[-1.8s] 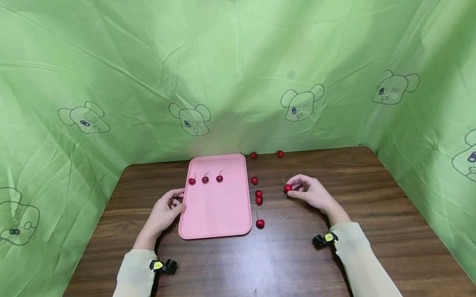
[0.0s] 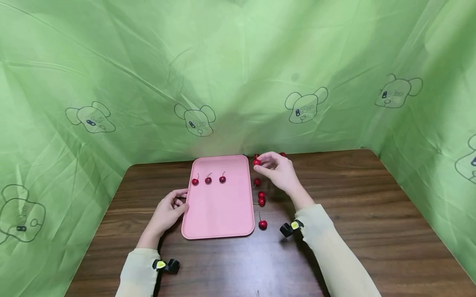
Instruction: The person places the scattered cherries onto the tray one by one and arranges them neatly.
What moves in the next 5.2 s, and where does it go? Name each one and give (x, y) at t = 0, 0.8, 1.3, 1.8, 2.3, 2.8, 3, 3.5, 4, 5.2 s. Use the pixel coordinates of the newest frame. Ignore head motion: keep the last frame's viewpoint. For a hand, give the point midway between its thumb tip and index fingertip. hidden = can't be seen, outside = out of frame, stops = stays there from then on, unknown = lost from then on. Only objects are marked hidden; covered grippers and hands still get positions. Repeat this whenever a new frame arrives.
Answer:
red cherry: (257, 163) (240, 164) (239, 169) (238, 175) (236, 178) stops
right hand: (256, 164) (239, 165) (238, 170) (235, 175) (234, 180) (235, 180) (237, 179) (255, 178) (263, 180) (258, 186)

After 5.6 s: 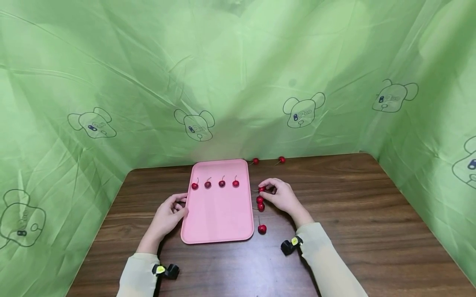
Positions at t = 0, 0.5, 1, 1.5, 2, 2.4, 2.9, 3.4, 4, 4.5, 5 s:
red cherry: (263, 189) (264, 190) (263, 190) (263, 190) (263, 191) (263, 190) (263, 190) (263, 183) (232, 179) (210, 185) (195, 194)
right hand: (259, 191) (262, 191) (261, 190) (262, 191) (262, 192) (262, 193) (263, 192) (261, 185) (230, 181) (207, 187) (192, 196)

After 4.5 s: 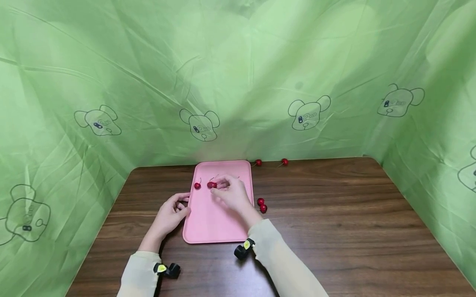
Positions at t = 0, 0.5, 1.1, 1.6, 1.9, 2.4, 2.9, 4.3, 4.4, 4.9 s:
red cherry: (213, 185) (198, 194) (195, 199) stops
right hand: (211, 187) (195, 196) (192, 202) (192, 203) (192, 202) (197, 200) (214, 195) (262, 194) (262, 195) (259, 198)

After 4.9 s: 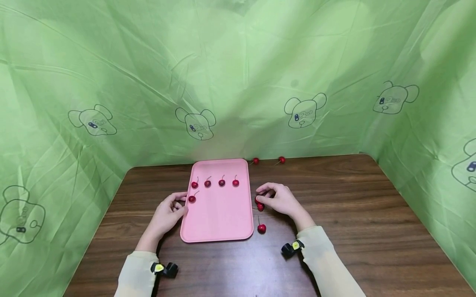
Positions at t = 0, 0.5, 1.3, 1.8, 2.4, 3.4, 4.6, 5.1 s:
red cherry: (258, 200) (259, 199) (263, 195) (264, 195) (267, 196) (271, 192) stops
right hand: (256, 197) (255, 198) (261, 194) (262, 194) (268, 193) (269, 195) stops

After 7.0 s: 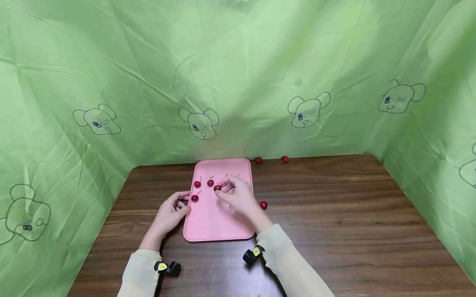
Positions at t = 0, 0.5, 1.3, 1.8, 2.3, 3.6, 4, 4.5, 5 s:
red cherry: (218, 188) (208, 190) (210, 196) stops
right hand: (216, 190) (206, 191) (206, 198) (206, 197) (206, 197) (226, 185) (254, 187) (264, 192) (263, 200)

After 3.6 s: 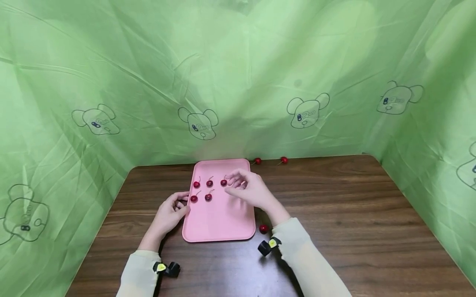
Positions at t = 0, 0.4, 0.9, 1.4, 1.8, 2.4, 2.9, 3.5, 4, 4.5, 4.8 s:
right hand: (225, 185) (253, 187) (263, 192) (262, 200) (262, 204) (262, 206) (262, 206) (260, 208) (260, 208) (261, 206) (261, 203)

